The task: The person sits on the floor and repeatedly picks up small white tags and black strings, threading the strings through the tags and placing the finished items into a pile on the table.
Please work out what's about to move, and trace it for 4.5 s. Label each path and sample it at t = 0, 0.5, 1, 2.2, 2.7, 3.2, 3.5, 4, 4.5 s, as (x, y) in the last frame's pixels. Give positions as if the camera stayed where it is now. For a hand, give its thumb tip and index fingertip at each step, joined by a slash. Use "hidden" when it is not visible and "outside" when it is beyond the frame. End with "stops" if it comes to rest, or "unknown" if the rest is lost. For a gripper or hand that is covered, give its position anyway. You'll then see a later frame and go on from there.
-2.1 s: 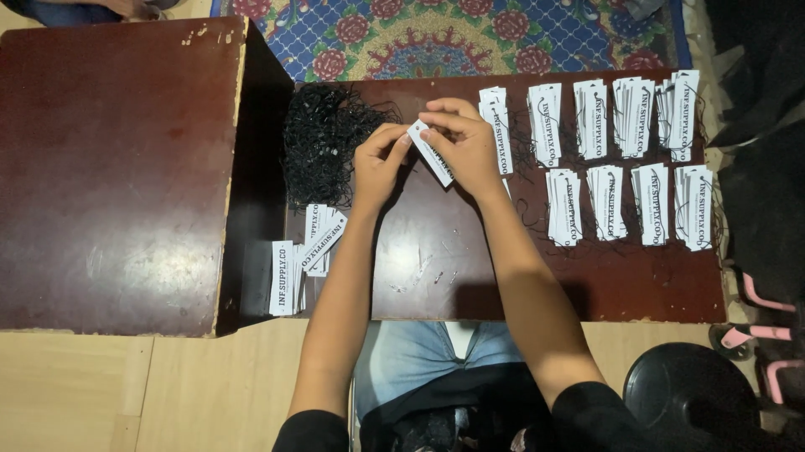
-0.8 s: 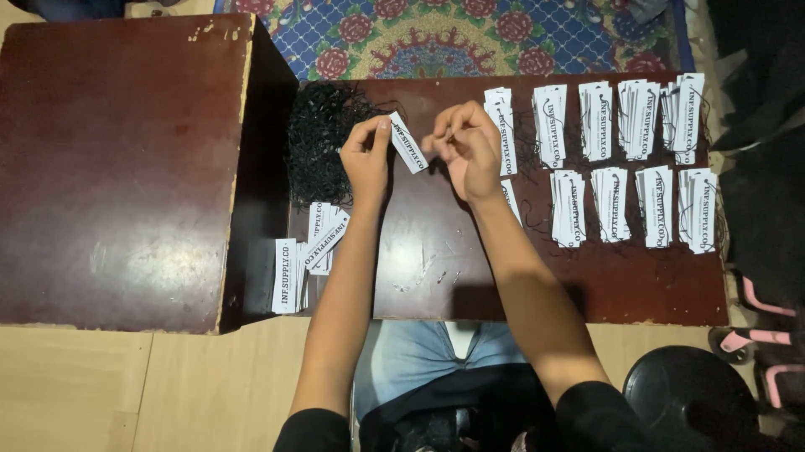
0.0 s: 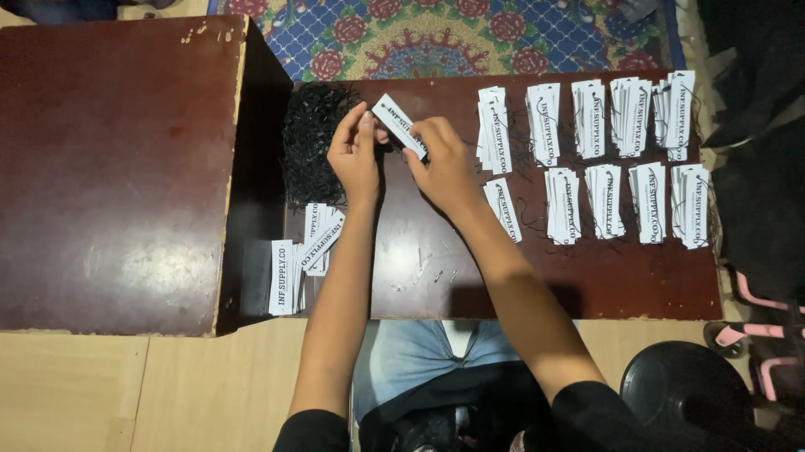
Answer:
white printed tag: (400, 127) (504, 200) (502, 205) stops
black string: (381, 109) (496, 174) (494, 181) hidden hidden hidden hidden hidden hidden
left hand: (367, 117)/(363, 103) (367, 113)/(376, 111) (367, 112)/(377, 113) (326, 119)/(351, 115) (326, 122)/(355, 120) (330, 121)/(362, 123) (352, 119)/(378, 139) (401, 128)/(409, 157) (376, 123)/(375, 102)
right hand: (408, 150)/(411, 134) (499, 226)/(511, 215) (493, 226)/(504, 222) (384, 166)/(376, 157) (425, 142)/(413, 138) (406, 157)/(407, 150) (406, 159)/(402, 154) (412, 139)/(409, 137) (428, 136)/(419, 135)

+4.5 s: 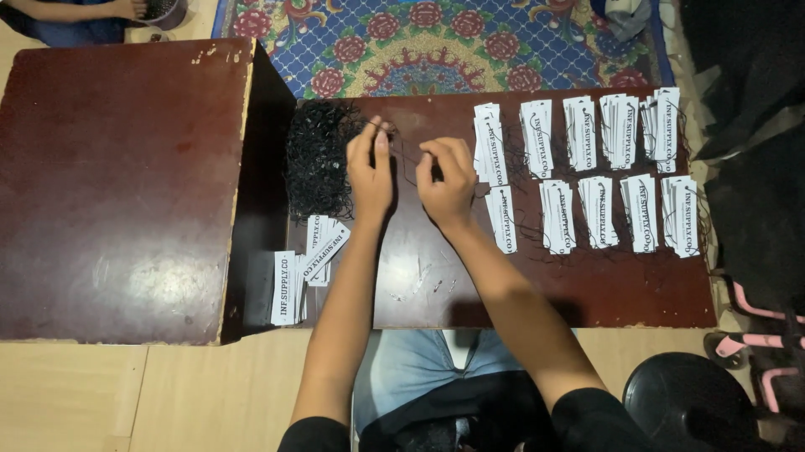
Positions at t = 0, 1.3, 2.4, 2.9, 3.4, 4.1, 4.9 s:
white printed tag: (326, 251) (326, 251) (326, 251) (327, 250) (325, 242) (442, 156) (420, 165)
black string: (405, 152) (414, 150) (410, 153) (437, 158) (438, 157) (423, 150) (404, 145)
left hand: (379, 137)/(377, 118) (407, 145)/(426, 168) (405, 150)/(409, 146) (436, 165)/(435, 163) (435, 162)/(435, 164) (423, 149)/(426, 143) (399, 143)/(415, 137)
right hand: (429, 150)/(420, 149) (424, 151)/(416, 151) (418, 164)/(411, 162) (336, 276)/(357, 249) (338, 272)/(345, 237) (428, 145)/(432, 147) (417, 152)/(409, 154)

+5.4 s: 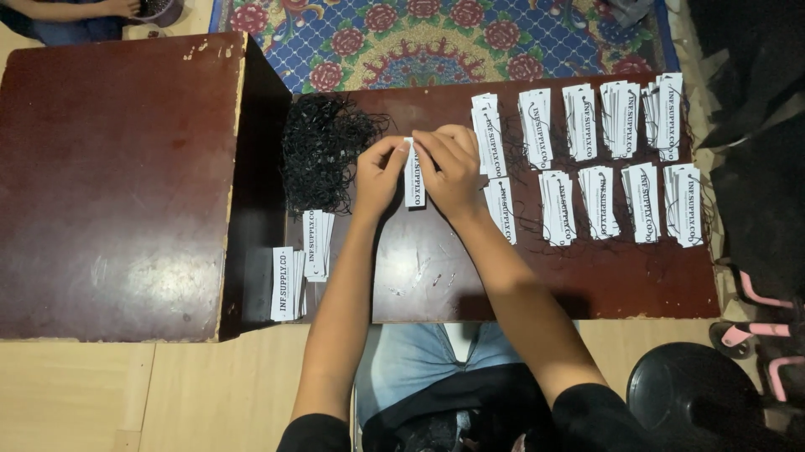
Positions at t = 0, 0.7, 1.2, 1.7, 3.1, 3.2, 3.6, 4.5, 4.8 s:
white printed tag: (414, 172) (377, 141) (395, 133) (503, 200) (499, 210) stops
black string: (410, 141) (381, 132) (378, 115) (499, 176) hidden hidden hidden hidden hidden
left hand: (407, 143)/(418, 145) (359, 130)/(360, 125) (365, 124)/(372, 120) (372, 121)/(386, 124) (406, 141)/(415, 130) (416, 147)/(426, 136) (425, 154)/(429, 147) (422, 145)/(426, 144) (422, 146)/(427, 145)
right hand: (418, 141)/(412, 135) (399, 167)/(395, 163) (406, 157)/(411, 147) (502, 227)/(512, 217) (421, 146)/(415, 144) (430, 143)/(426, 139) (433, 141)/(435, 140) (349, 241)/(346, 249) (343, 242)/(343, 253)

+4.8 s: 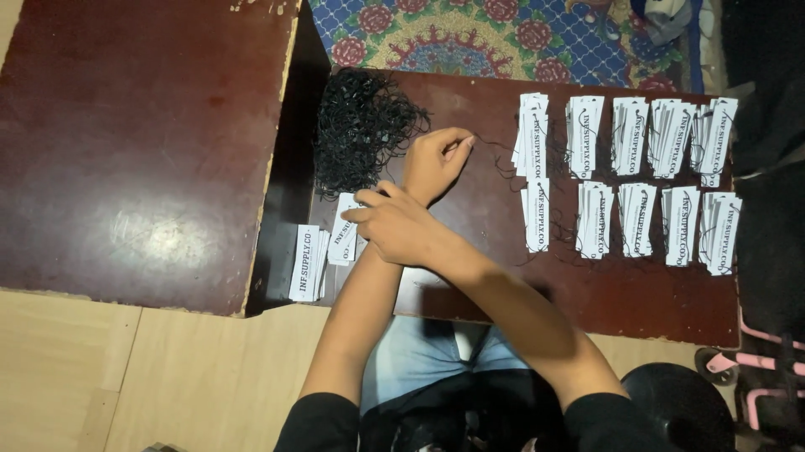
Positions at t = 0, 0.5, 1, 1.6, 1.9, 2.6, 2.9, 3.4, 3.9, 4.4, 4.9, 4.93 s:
white printed tag: (346, 226) (471, 128) (474, 130) (470, 133) (478, 144) (459, 135) (462, 144) (465, 144) (462, 145) (537, 202) (534, 211) (535, 211)
black string: (477, 138) (459, 137) (462, 128) (464, 132) (471, 139) (447, 135) (450, 129) (456, 122) (454, 122) (539, 183) (538, 197) (539, 197)
left hand: (470, 140)/(474, 139) (463, 137)/(466, 130) (460, 131)/(470, 124) (464, 138)/(475, 131) (470, 138)/(479, 140) (432, 115)/(435, 118) (445, 122)/(447, 128) (448, 123)/(459, 119) (438, 116)/(452, 107) stops
right hand: (373, 228)/(372, 240) (473, 138)/(479, 128) (478, 136)/(478, 115) (471, 135)/(470, 132) (477, 138)/(475, 142) (457, 166)/(458, 170) (454, 161)/(469, 155) (457, 151)/(468, 146) (456, 151)/(465, 140) (527, 209)/(538, 201) (521, 221)/(542, 218) (521, 220)/(541, 216)

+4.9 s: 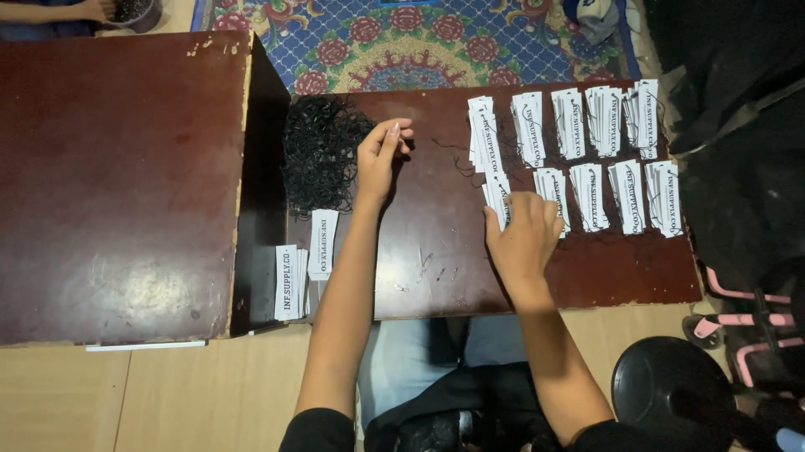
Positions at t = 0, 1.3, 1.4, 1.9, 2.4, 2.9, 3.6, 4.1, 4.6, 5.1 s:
black string: hidden hidden hidden (372, 157) (398, 130) (383, 132) (395, 144) (374, 136) (410, 145) (411, 142)
left hand: (396, 125)/(409, 121) (297, 142)/(342, 143) (297, 143)/(342, 144) (305, 140)/(347, 144) (380, 131)/(402, 136) (356, 127)/(358, 123) (362, 131)/(368, 128) (354, 131)/(361, 128) (410, 145)/(414, 147) (404, 142)/(410, 143)
right hand: (488, 211)/(505, 204) (382, 165)/(364, 153) (379, 170)/(358, 161) (377, 165)/(375, 164) (412, 136)/(408, 131) (397, 142)/(401, 142) (412, 146)/(404, 144) (406, 150)/(398, 138) (320, 290)/(340, 259) (320, 279)/(335, 253)

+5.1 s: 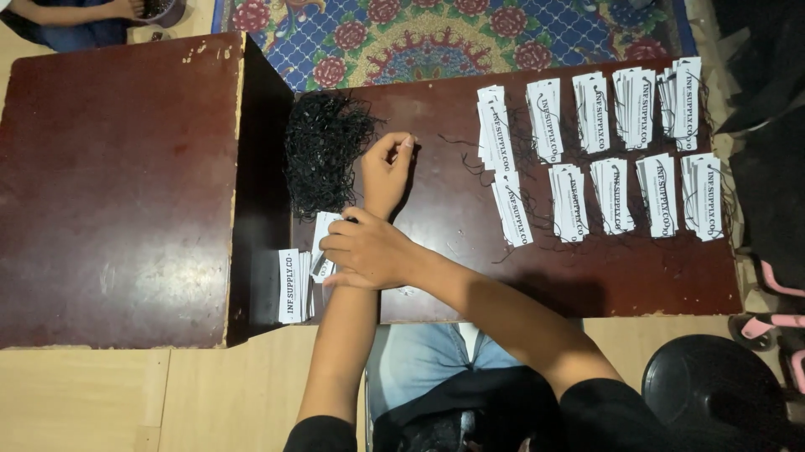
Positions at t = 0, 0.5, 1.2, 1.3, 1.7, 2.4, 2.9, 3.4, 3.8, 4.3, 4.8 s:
white printed tag: (327, 245) (327, 233) (435, 126) (433, 131) (410, 146) (408, 147) (391, 157) (412, 165) (397, 154) (402, 151) (458, 162)
black string: (415, 139) (413, 139) (415, 137) (414, 135) (391, 133) (391, 130) (384, 131) (409, 136) (403, 139) (392, 130) (455, 138)
left hand: (408, 140)/(415, 141) (405, 139)/(413, 139) (412, 138)/(415, 136) (412, 139)/(415, 135) (397, 136)/(400, 133) (391, 133)/(399, 122) (372, 130)/(383, 128) (403, 133)/(411, 138) (382, 130)/(384, 130) (380, 131)/(377, 129) (386, 124)/(387, 121)
right hand: (317, 286)/(335, 258) (335, 239)/(327, 241) (437, 126)/(445, 122) (429, 127)/(439, 135) (408, 148)/(414, 157) (406, 148)/(409, 158) (406, 181)/(389, 174) (414, 138)/(414, 142) (425, 148)/(423, 160) (396, 159)/(408, 145) (447, 178)/(452, 161)

